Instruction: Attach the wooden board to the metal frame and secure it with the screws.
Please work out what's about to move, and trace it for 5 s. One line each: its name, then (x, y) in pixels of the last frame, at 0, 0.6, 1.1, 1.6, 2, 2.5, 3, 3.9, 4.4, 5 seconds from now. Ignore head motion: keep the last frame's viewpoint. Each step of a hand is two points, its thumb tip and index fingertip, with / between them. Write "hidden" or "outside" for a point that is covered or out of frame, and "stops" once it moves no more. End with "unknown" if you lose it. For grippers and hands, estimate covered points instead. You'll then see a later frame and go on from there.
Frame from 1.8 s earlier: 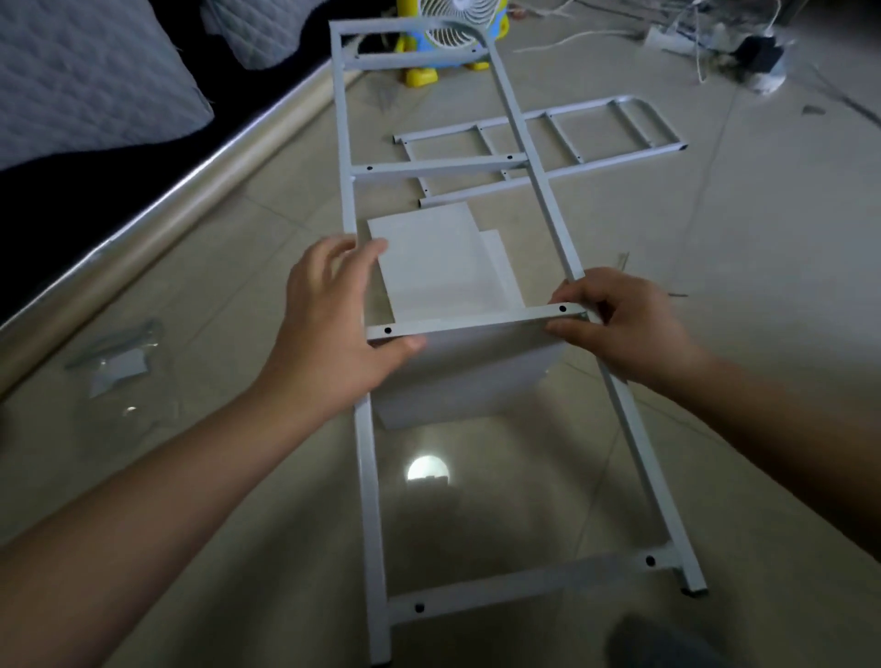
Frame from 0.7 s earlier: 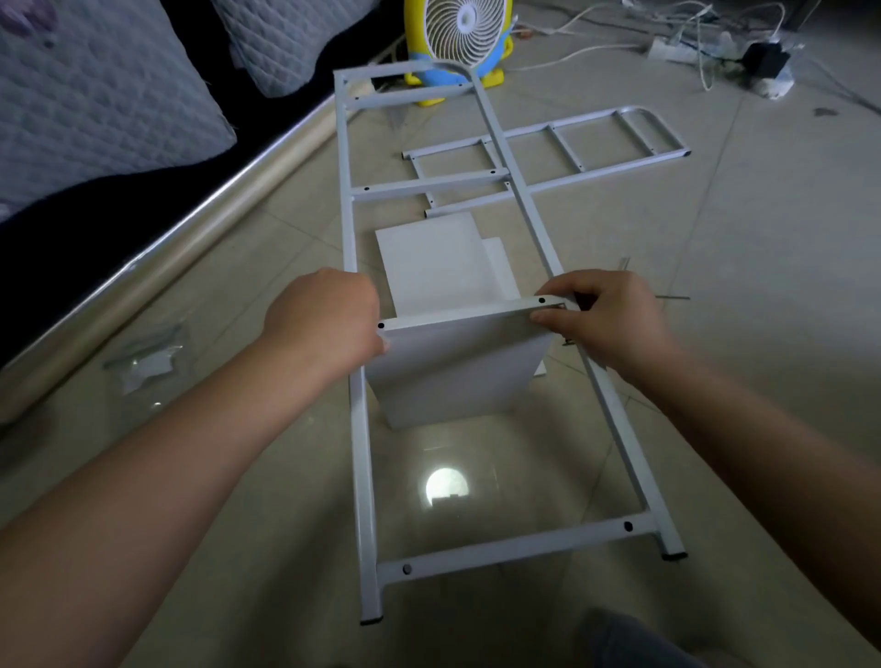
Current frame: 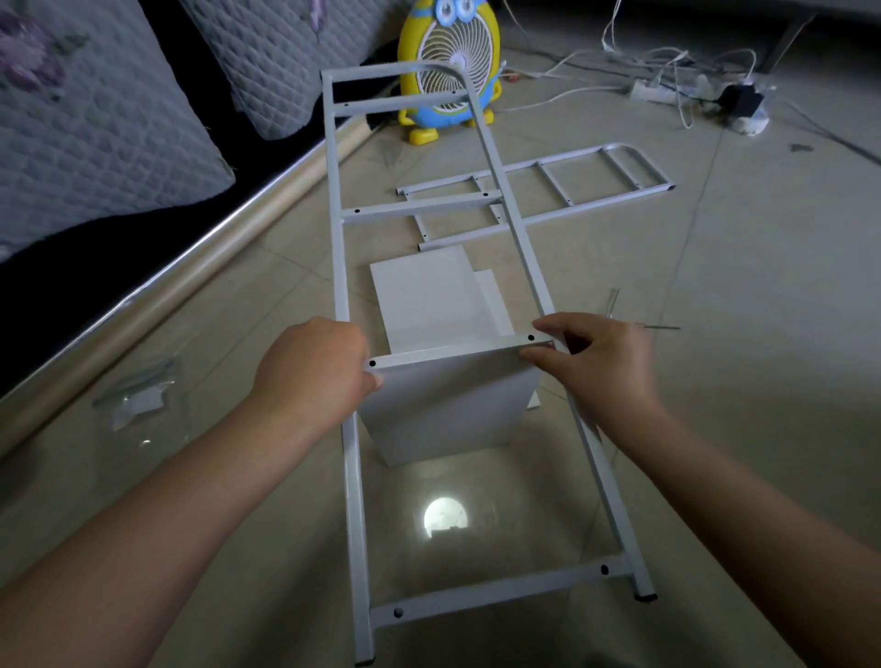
white metal ladder-shaped frame: (450, 350) (452, 345) (461, 343) (453, 344) (457, 359) (452, 324) (455, 338) (455, 352) (455, 352) (448, 350)
white wooden board: (449, 406) (450, 404) (459, 403) (465, 407) (476, 413) (472, 393) (478, 399) (485, 398) (486, 400) (469, 402)
left hand: (377, 366)/(341, 378) (400, 359)/(367, 346) (471, 341)/(438, 355) (488, 350)/(459, 350) (469, 375)/(446, 375) (517, 330)/(475, 328) (497, 346)/(477, 347) (506, 344)/(480, 350) (506, 347)/(481, 352) (505, 336)/(476, 343)
right hand: (524, 340)/(534, 310) (524, 339)/(534, 311) (524, 342)/(535, 316) (527, 345)/(535, 316) (537, 393)/(558, 304) (541, 356)/(531, 303) (545, 391)/(535, 303) (572, 392)/(566, 390) (582, 396)/(577, 392) (566, 313)/(565, 327)

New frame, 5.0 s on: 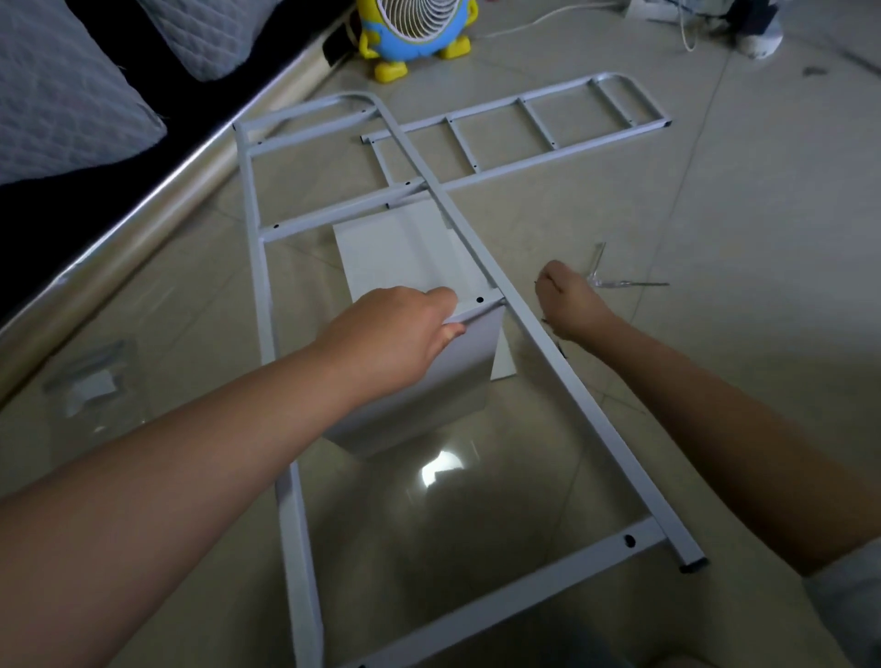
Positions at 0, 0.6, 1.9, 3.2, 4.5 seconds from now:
white metal ladder-shaped frame: (395, 331) (397, 337) (303, 336) (303, 331) (287, 331)
white wooden board: (420, 388) (407, 395) (330, 393) (313, 390) (300, 390)
left hand: (460, 311)/(425, 321) (466, 320)/(435, 323) (374, 341)/(343, 333) (213, 364)/(209, 325) (191, 365)/(154, 354)
right hand: (540, 277)/(539, 293) (503, 266)/(514, 313) (416, 265)/(421, 315) (409, 263)/(417, 309) (399, 258)/(417, 304)

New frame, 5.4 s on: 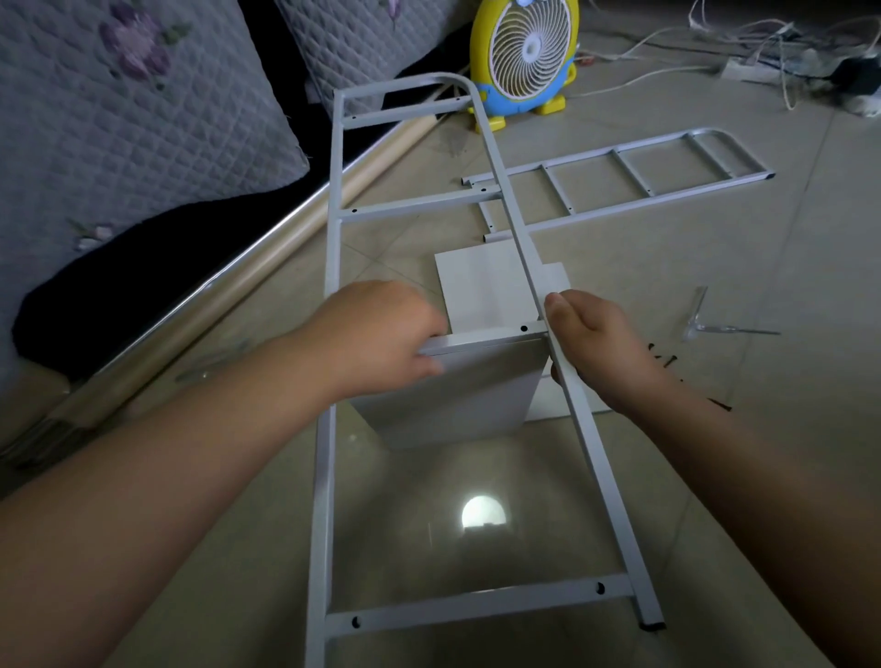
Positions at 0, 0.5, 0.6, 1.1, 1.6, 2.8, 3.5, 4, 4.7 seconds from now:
white metal ladder-shaped frame: (440, 342) (438, 345) (437, 344) (438, 347) (439, 352) (440, 360) stops
white wooden board: (450, 395) (462, 399) (462, 401) (462, 403) (463, 407) (470, 405) stops
left hand: (450, 350)/(420, 343) (492, 346)/(469, 358) (501, 333)/(480, 342) (485, 342)/(464, 358) (490, 347)/(472, 361) (494, 354)/(468, 373) (493, 363)/(466, 376) (502, 344)/(473, 360) (504, 344)/(484, 343)
right hand: (548, 286)/(558, 330) (549, 288)/(561, 332) (547, 286)/(559, 329) (547, 289)/(561, 333) (610, 274)/(576, 281) (547, 339)/(550, 345) (523, 317)/(521, 330) (509, 324)/(519, 334) (542, 337)/(554, 352)

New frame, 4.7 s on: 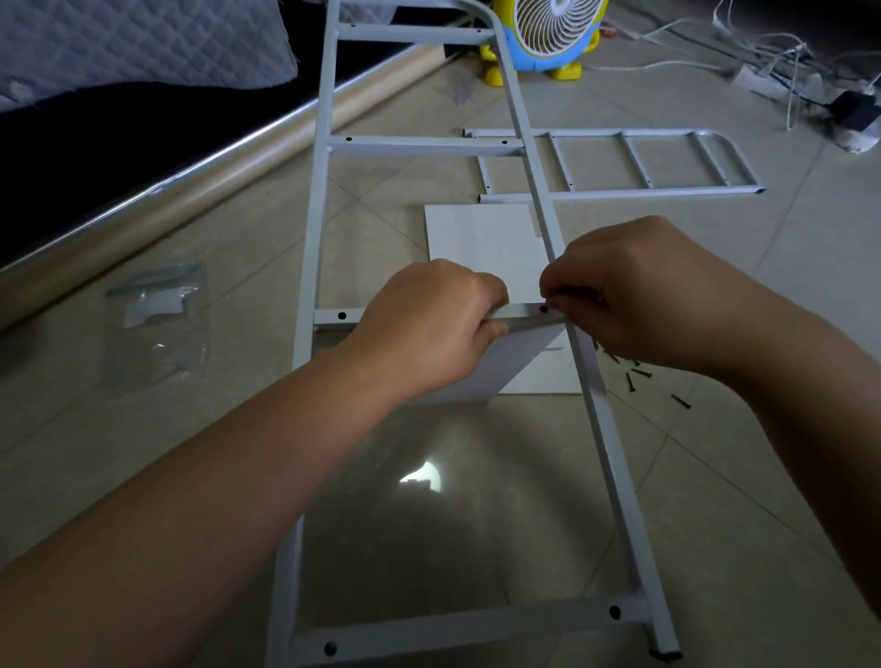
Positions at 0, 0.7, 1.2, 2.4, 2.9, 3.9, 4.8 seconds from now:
left hand: (513, 305)/(487, 302) (515, 309)/(493, 302) (511, 306)/(484, 306) (492, 325)/(458, 328) (507, 314)/(460, 321) (512, 309)/(493, 291) (512, 306)/(494, 285)
right hand: (562, 301)/(570, 321) (517, 290)/(545, 296) (553, 316)/(546, 309) (571, 278)/(565, 287) (542, 291)/(539, 305) (540, 295)/(559, 302) (531, 297)/(551, 308)

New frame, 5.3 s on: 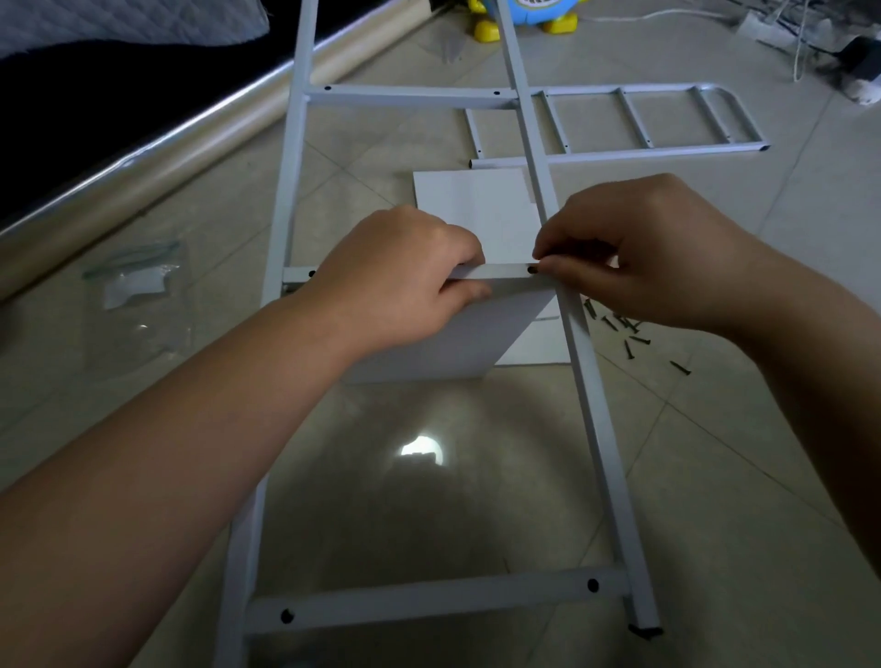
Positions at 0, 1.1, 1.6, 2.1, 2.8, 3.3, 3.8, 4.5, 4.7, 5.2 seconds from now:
black screw: (535, 267) (560, 204) (571, 216) (570, 221) (539, 252) (529, 263) stops
left hand: (509, 269)/(473, 255) (477, 278)/(435, 290) (487, 264)/(433, 270) (485, 271)/(429, 283) (480, 269)/(435, 277) (501, 272)/(464, 263) (495, 260)/(471, 253) (472, 267)/(458, 251) (472, 264)/(464, 243) (479, 264)/(473, 242)
right hand: (538, 253)/(529, 261) (584, 179)/(577, 216) (590, 212)/(579, 243) (593, 214)/(575, 241) (552, 230)/(544, 243) (529, 228)/(520, 243) (525, 232)/(516, 243) (502, 242)/(553, 273) (496, 222)/(555, 264) (545, 252)/(523, 257)

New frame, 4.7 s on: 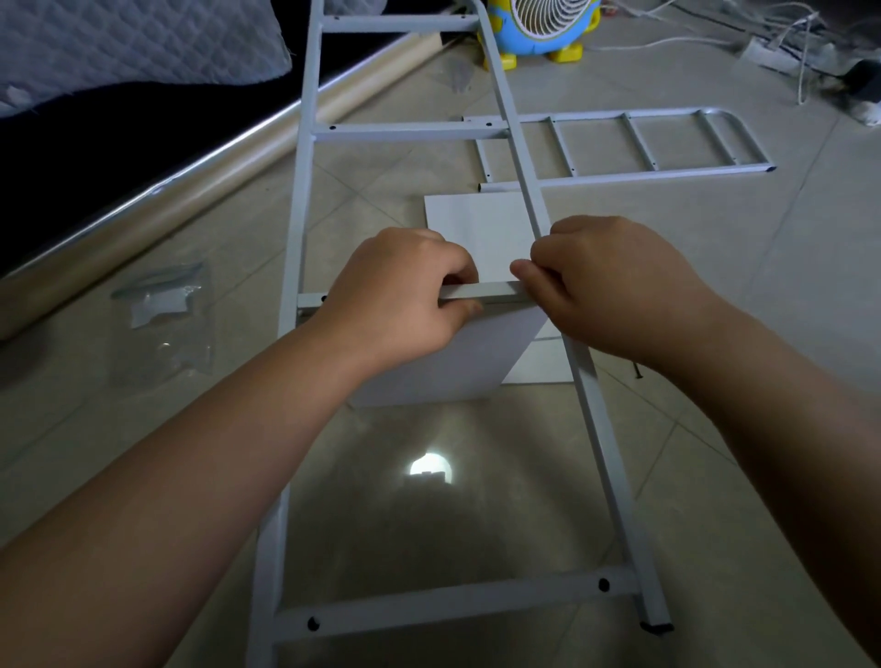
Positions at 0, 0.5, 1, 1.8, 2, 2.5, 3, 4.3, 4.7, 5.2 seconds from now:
white metal ladder-shaped frame: (425, 293) (429, 294) (427, 301) (419, 301) (416, 296) (416, 298) (422, 272) (500, 326) (501, 331) (515, 341)
white wooden board: (443, 359) (446, 359) (449, 362) (448, 362) (449, 359) (449, 358) (461, 343) (548, 364) (555, 370) (555, 384)
black screw: (535, 285) (536, 284) hidden hidden hidden hidden (519, 250) (570, 298) (574, 302) (614, 316)
small clear-handled screwdriver: (691, 289) (691, 289) (691, 289) (691, 289) (691, 289) (691, 289) (691, 289) (691, 289) (672, 301) (740, 168)
left hand: (480, 290)/(473, 269) (486, 289)/(481, 268) (485, 296)/(477, 273) (477, 309)/(465, 290) (474, 303)/(462, 287) (473, 303)/(459, 292) (464, 279)/(446, 279) (544, 312)/(516, 306) (547, 320)/(521, 315) (574, 339)/(549, 337)
right hand: (503, 252)/(559, 291) (550, 279)/(529, 283) (523, 283)/(555, 295) (521, 263)/(563, 291) (502, 261)/(564, 288) (517, 275)/(550, 296) (579, 241)/(603, 278) (664, 327)/(658, 327) (659, 328)/(669, 308) (697, 168)/(707, 167)

